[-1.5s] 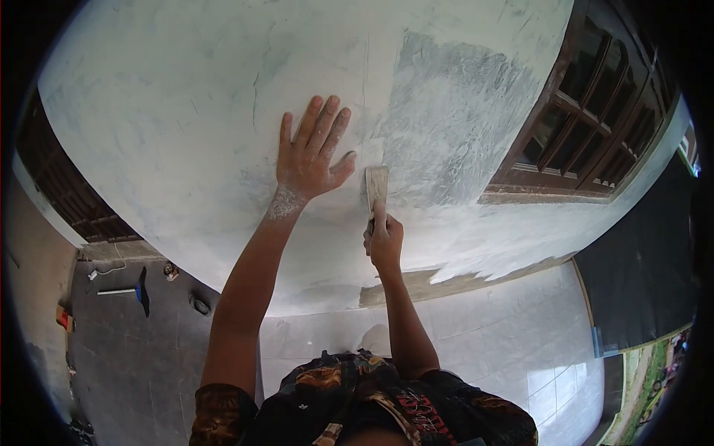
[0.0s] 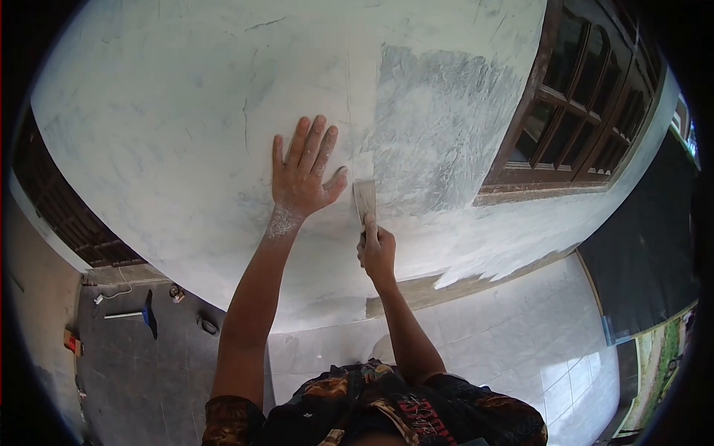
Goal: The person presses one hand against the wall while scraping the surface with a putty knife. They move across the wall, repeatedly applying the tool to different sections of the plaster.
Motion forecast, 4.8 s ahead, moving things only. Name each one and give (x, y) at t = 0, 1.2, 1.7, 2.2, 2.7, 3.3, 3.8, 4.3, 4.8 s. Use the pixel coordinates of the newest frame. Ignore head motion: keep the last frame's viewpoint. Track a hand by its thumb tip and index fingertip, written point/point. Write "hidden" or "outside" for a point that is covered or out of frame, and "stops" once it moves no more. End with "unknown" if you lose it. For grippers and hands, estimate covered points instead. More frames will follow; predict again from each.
metal putty knife: (367, 212) (369, 221) (366, 210) (368, 215) (369, 216) (380, 203) (378, 217) (381, 205) (380, 207)
left hand: (339, 168)/(333, 128) (344, 171)/(332, 129) (344, 171)/(333, 130) (344, 171)/(333, 129) (346, 176)/(335, 132) (346, 183)/(309, 127) (351, 177)/(307, 122) (350, 178)/(306, 124) unknown
right hand: (368, 218)/(360, 246) (370, 221)/(365, 249) (368, 215)/(360, 243) (371, 219)/(365, 247) (371, 218)/(364, 247) (381, 209)/(371, 240) (382, 218)/(372, 250) (384, 208)/(375, 241) (383, 208)/(375, 238)

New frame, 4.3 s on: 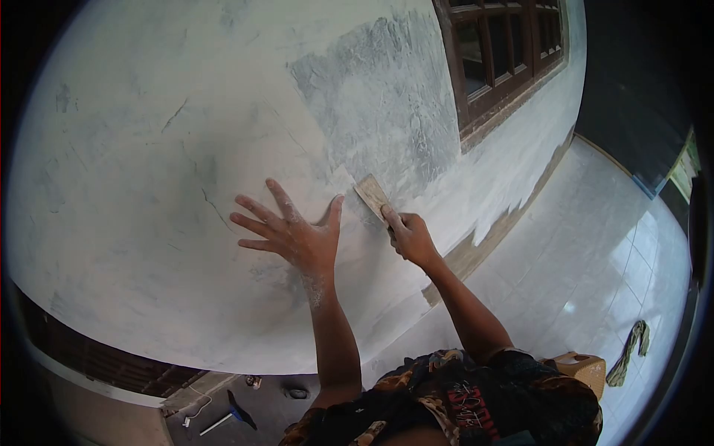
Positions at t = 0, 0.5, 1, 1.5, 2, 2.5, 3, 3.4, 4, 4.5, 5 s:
metal putty knife: (380, 206) (380, 208) (380, 207) (376, 203) (382, 214) (374, 202) (378, 216) (372, 204) (370, 206) (376, 218) (365, 207)
right hand: (384, 208)/(395, 241) (384, 208)/(393, 238) (384, 209)/(392, 242) (382, 208)/(390, 239) (383, 215)/(391, 246) (378, 207)/(387, 239) (380, 215)/(388, 247) (375, 209)/(384, 241) (374, 210)/(383, 241) (377, 220)/(383, 250) (370, 212)/(380, 242)

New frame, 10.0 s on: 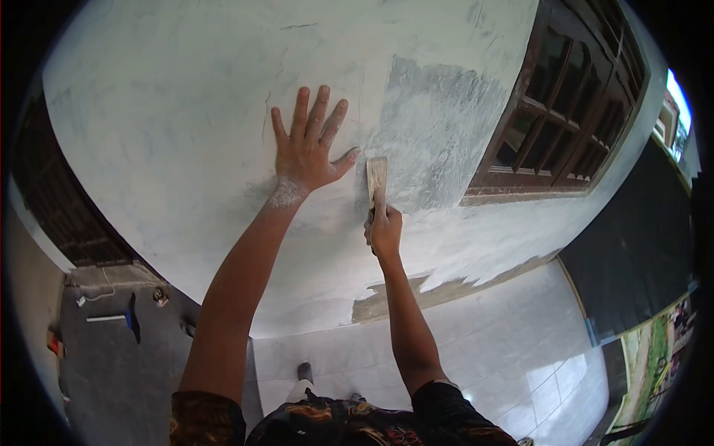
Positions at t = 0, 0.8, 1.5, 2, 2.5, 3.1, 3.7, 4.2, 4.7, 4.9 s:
metal putty knife: (378, 192) (377, 196) (379, 203) (383, 191) (378, 206) (378, 202) (380, 199) (384, 183) (379, 196) (378, 193)

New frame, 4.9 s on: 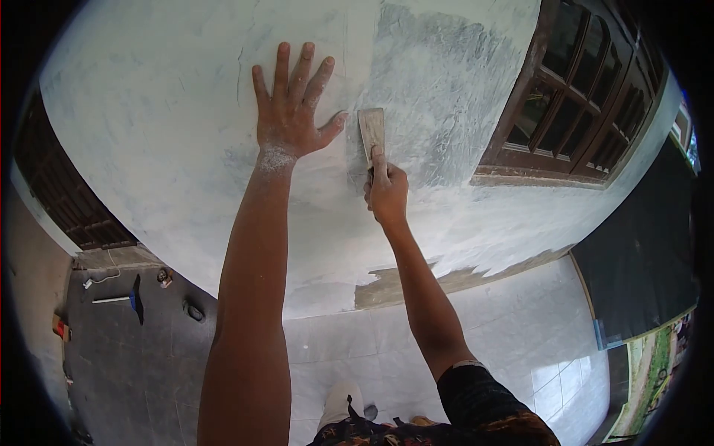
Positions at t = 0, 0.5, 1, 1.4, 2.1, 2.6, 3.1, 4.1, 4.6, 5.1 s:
metal putty knife: (374, 164) (371, 157) (363, 159) (369, 164) (371, 154) (362, 162) (365, 140) (369, 133) (368, 150) (366, 127)

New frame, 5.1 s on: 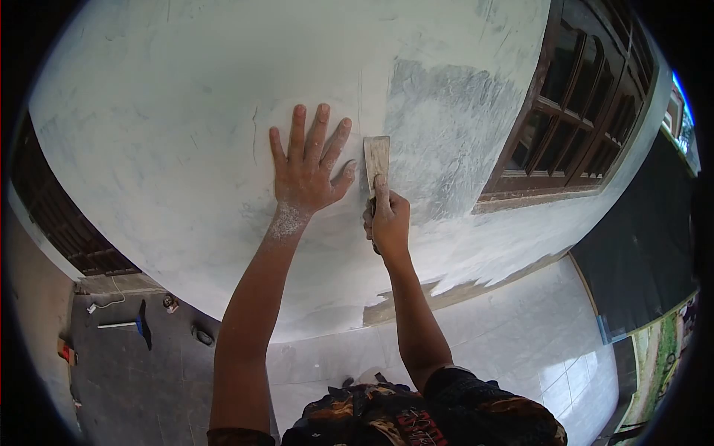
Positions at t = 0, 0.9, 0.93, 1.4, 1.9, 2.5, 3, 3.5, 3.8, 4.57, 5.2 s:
metal putty knife: (378, 178) (382, 183) (382, 180) (379, 191) (382, 171) (394, 173) (393, 184) (393, 160) (393, 164) (390, 177) (388, 176)
right hand: (382, 179)/(375, 212) (384, 183)/(374, 219) (384, 182)/(374, 216) (381, 190)/(372, 227) (384, 173)/(376, 205) (396, 176)/(388, 210) (396, 184)/(385, 218) (396, 169)/(386, 203) (397, 170)/(387, 205) (394, 172)/(386, 206) (391, 175)/(383, 208)

